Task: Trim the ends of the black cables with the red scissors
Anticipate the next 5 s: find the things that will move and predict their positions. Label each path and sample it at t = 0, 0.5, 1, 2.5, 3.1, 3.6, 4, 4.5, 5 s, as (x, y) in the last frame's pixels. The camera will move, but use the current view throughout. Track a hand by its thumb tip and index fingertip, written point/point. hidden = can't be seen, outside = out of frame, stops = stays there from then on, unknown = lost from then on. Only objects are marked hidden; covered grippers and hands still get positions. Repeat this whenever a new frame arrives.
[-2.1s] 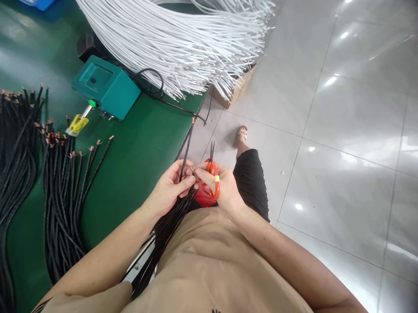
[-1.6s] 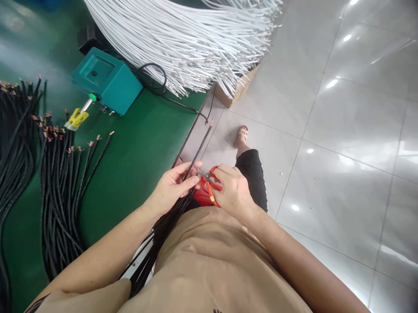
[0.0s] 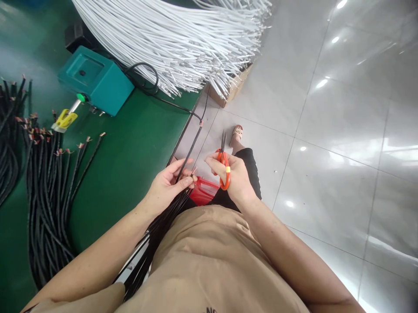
red scissors: (223, 163) (217, 171) (211, 168) (208, 179) (202, 182) (204, 181) (207, 183) (211, 177) (210, 174)
left hand: (193, 178)/(193, 159) (194, 177)/(193, 159) (194, 180)/(199, 172) (184, 171)/(185, 159) (188, 172)/(193, 164) (192, 176)/(191, 164) (193, 177)/(192, 166) (190, 174)/(191, 162) (190, 174)/(191, 162)
right hand: (208, 157)/(207, 164) (201, 165)/(196, 170) (196, 161)/(200, 175) (192, 175)/(191, 177) (206, 180)/(210, 189) (207, 178)/(210, 180) (211, 177)/(214, 184) (205, 176)/(211, 182) (192, 173)/(191, 170)

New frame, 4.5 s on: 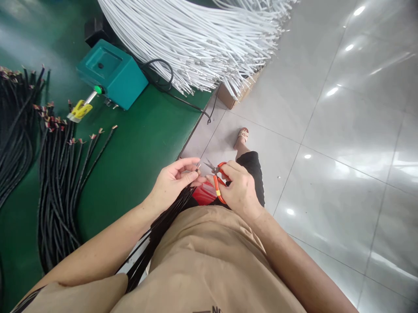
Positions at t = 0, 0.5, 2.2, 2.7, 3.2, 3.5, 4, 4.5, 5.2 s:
red scissors: (218, 177) (218, 175) (223, 179) (223, 179) (234, 176) (236, 176) (232, 175) stops
bundle of black cables: (161, 226) (161, 226) (98, 246) (119, 243) (141, 239) (162, 225) stops
bundle of black cables: (57, 185) (57, 185) (57, 185) (57, 185) (57, 185) (57, 185) (57, 185) (73, 221) (106, 221)
left hand: (199, 173)/(199, 161) (199, 173)/(200, 161) (195, 189)/(192, 186) (206, 191)/(202, 189) (224, 179)/(222, 176) (246, 156)/(242, 147) (56, 174)/(58, 183) (53, 173)/(66, 170) (130, 182)/(114, 175)
right hand: (213, 176)/(218, 183) (201, 172)/(200, 169) (224, 180)/(222, 181) (224, 179)/(222, 180) (230, 173)/(228, 176) (231, 171)/(229, 173) (228, 173)/(228, 174) (228, 175)/(228, 177) (226, 175)/(227, 177)

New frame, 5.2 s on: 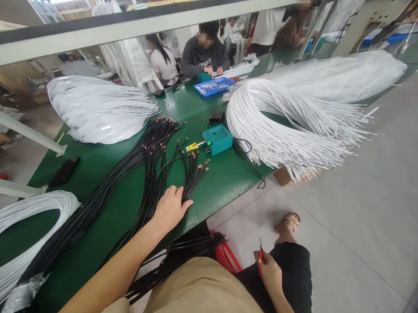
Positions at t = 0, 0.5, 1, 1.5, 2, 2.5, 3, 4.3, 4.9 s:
red scissors: (261, 258) (260, 251) (261, 254) (257, 256) (262, 234) (257, 228) (256, 227) (243, 229) (243, 231)
bundle of black cables: (163, 216) (182, 207) (196, 194) (143, 175) (223, 222) (219, 223) (212, 221) (210, 218) (208, 219)
left hand: (191, 199)/(183, 189) (203, 195)/(201, 183) (204, 192)/(211, 185) (133, 132)/(144, 115) (246, 201)/(245, 205) (243, 201)/(240, 207) (238, 215)/(239, 209) stops
right hand: (256, 251)/(255, 255) (253, 248)/(255, 253) (253, 248)/(255, 252) (254, 252)/(253, 257) (249, 220)/(245, 225) (244, 215)/(240, 212) (243, 214)/(238, 213) (245, 228)/(245, 230) (247, 232)/(247, 236)

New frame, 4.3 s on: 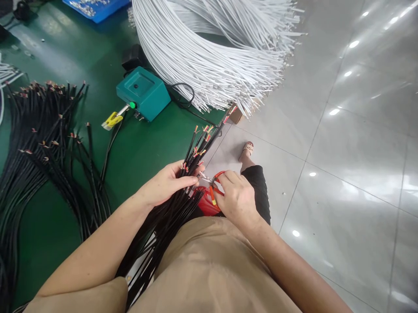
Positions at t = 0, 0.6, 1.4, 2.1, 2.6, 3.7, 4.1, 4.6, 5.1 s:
red scissors: (214, 185) (215, 187) (214, 185) (224, 182) (223, 179) (233, 170) (224, 174) (227, 174) (240, 165)
left hand: (200, 179)/(203, 170) (201, 180)/(204, 170) (200, 178)/(203, 168) (200, 175)/(197, 168) (201, 175)/(197, 168) (204, 178)/(203, 176) (203, 178)/(191, 174) (203, 178)/(192, 173) (202, 174)/(204, 171)
right hand: (216, 184)/(217, 185) (219, 186)/(220, 189) (215, 184)/(218, 187) (213, 175)/(212, 178) (208, 174)/(205, 175) (215, 164)/(212, 163) (206, 168)/(206, 172) (208, 168)/(207, 166) (223, 155)/(221, 158)

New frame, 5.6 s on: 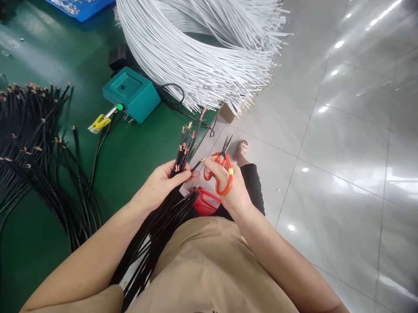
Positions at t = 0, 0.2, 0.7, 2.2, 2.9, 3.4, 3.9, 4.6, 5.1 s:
red scissors: (222, 166) (222, 167) (221, 171) (210, 177) (208, 176) (210, 178) (218, 175) (208, 180) (201, 182)
bundle of black cables: (167, 203) (166, 203) (166, 204) (162, 202) (159, 202) (158, 201) (158, 199) (157, 202) (156, 203)
left hand: (192, 172)/(191, 171) (194, 177)/(187, 174) (194, 181)/(189, 172) (185, 182)/(190, 168) (186, 179)/(183, 171) (187, 180)/(181, 170) (184, 177)/(185, 169) (185, 179)/(187, 172) (187, 179)/(189, 166)
right hand: (207, 158)/(209, 171) (206, 159)/(209, 173) (203, 164)/(204, 170) (194, 171)/(193, 171) (189, 174)/(190, 177) (192, 174)/(191, 173) (202, 168)/(199, 167) (194, 176)/(191, 177) (201, 180)/(205, 180)

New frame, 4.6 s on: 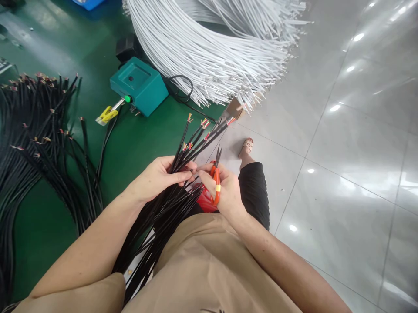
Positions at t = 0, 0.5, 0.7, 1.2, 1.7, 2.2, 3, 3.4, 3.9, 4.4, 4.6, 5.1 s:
red scissors: (216, 177) (208, 179) (208, 179) (210, 181) (234, 160) (215, 181) (218, 170) (213, 173) (214, 176) (216, 179) (216, 179) (224, 177)
bundle of black cables: (163, 197) (162, 198) (162, 198) (163, 198) (177, 197) (170, 196) stops
left hand: (192, 175)/(194, 168) (194, 175)/(196, 162) (194, 176)/(196, 162) (194, 176)/(196, 164) (199, 173)/(207, 168) (193, 162)/(195, 159) (195, 169)/(196, 152) (194, 168)/(198, 156) (194, 171)/(201, 164) (194, 172)/(202, 169) (194, 172)/(203, 166) (193, 172)/(199, 158)
right hand: (201, 172)/(198, 174) (208, 176)/(211, 177) (210, 176)/(214, 180) (213, 176)/(216, 183) (216, 150)/(215, 155) (195, 179)/(203, 185) (198, 163)/(195, 168) (208, 171)/(210, 178) (215, 172)/(216, 177) (216, 174)/(221, 180) (213, 176)/(220, 182) (205, 170)/(210, 177)

